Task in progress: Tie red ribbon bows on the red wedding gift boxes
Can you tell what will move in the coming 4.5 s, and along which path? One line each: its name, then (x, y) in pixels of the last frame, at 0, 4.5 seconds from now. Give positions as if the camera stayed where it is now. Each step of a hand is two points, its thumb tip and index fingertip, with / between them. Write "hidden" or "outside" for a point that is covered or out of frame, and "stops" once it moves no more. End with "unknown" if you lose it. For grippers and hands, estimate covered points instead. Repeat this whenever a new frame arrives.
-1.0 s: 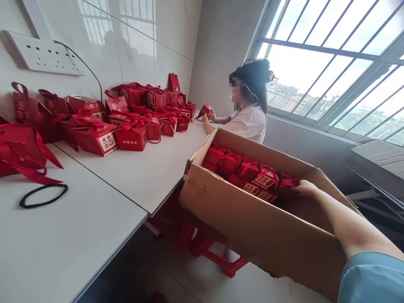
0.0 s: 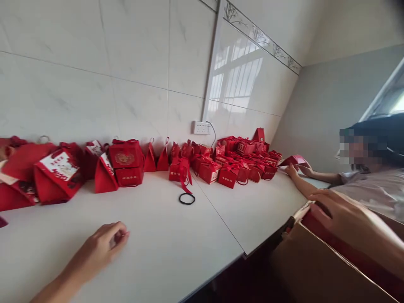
left hand: (127, 233)/(121, 240) (6, 249)/outside

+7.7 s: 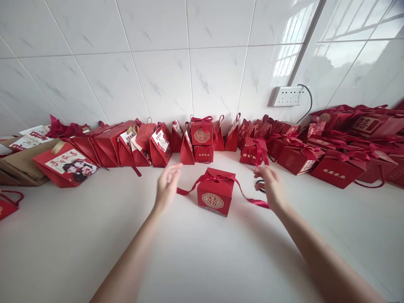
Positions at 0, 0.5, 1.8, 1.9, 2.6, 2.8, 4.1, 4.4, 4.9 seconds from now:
red gift box with gold emblem and ribbon bow: (216, 192) (221, 202) (222, 212) (222, 212) (226, 214) (226, 213) (225, 221) stops
left hand: (180, 170)/(180, 167) (205, 192)/(202, 203) (206, 205)/(197, 218) (206, 206)/(197, 219) (212, 206)/(206, 218) (207, 200)/(201, 205) (223, 183)/(236, 194) (225, 183)/(234, 191) (221, 184)/(213, 188)
right hand: (257, 165)/(258, 174) (233, 189)/(241, 197) (239, 207)/(245, 216) (239, 207)/(246, 217) (234, 201)/(227, 207) (225, 195)/(220, 201) (223, 196)/(221, 205) (222, 198)/(220, 206) (221, 198)/(215, 204)

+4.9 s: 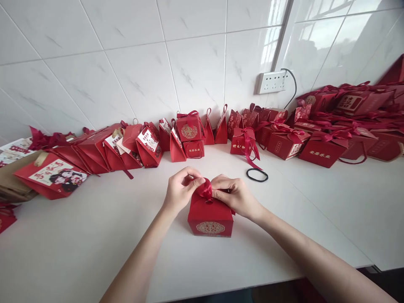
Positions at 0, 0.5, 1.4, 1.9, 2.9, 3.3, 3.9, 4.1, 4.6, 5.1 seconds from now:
red gift box with gold emblem and ribbon bow: (211, 213) (210, 217) (211, 217) (211, 218) (212, 221) (211, 218) (210, 262) (209, 274) (212, 269) (212, 272)
left hand: (206, 178)/(200, 182) (206, 192)/(206, 195) (208, 193)/(210, 200) (207, 189)/(206, 195) (203, 189)/(197, 194) (195, 201)/(193, 209) (188, 253)/(182, 272) (184, 268)/(179, 287) (194, 257)/(191, 263) (192, 257)/(191, 280)
right hand: (206, 191)/(202, 197) (207, 193)/(207, 200) (209, 190)/(212, 195) (210, 187)/(211, 194) (210, 203)/(211, 201) (216, 202)/(213, 204) (232, 251)/(226, 258) (242, 272)/(239, 257) (227, 260)/(229, 259) (228, 260)/(224, 264)

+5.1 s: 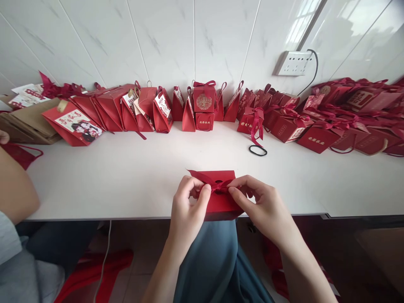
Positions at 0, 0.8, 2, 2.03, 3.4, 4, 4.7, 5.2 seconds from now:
red gift box with gold emblem and ribbon bow: (220, 194) (225, 201) (227, 201) (227, 201) (226, 200) (226, 199) (228, 202) (229, 203)
left hand: (206, 185)/(204, 198) (208, 191)/(205, 205) (209, 193)/(203, 208) (209, 193)/(203, 208) (212, 193)/(203, 209) (210, 193)/(200, 210) stops
right hand: (232, 188)/(227, 192) (237, 188)/(234, 188) (237, 179)/(227, 185) (237, 179)/(227, 185) (238, 201)/(242, 196) (248, 202)/(244, 201) (242, 194)/(256, 215) (253, 191)/(259, 205)

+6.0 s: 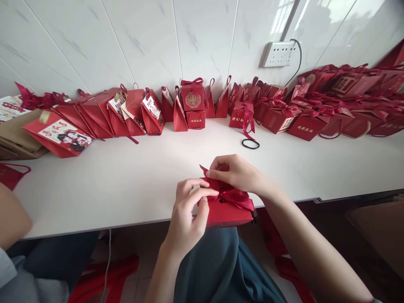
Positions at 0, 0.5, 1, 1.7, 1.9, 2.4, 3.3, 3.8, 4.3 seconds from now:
left hand: (203, 198)/(218, 198) (203, 198)/(226, 194) (203, 198)/(226, 193) (205, 197)/(224, 177) (205, 199)/(223, 177) (208, 200)/(222, 177) (210, 199)/(222, 176) (194, 197)/(186, 187) (205, 197)/(194, 217)
right hand: (207, 173)/(212, 179) (243, 173)/(244, 193) (232, 163)/(234, 168) (233, 223)/(244, 217) (241, 209)/(249, 215) (240, 208)/(247, 199) (241, 193)/(257, 210) (242, 185)/(249, 203) (243, 183)/(246, 201)

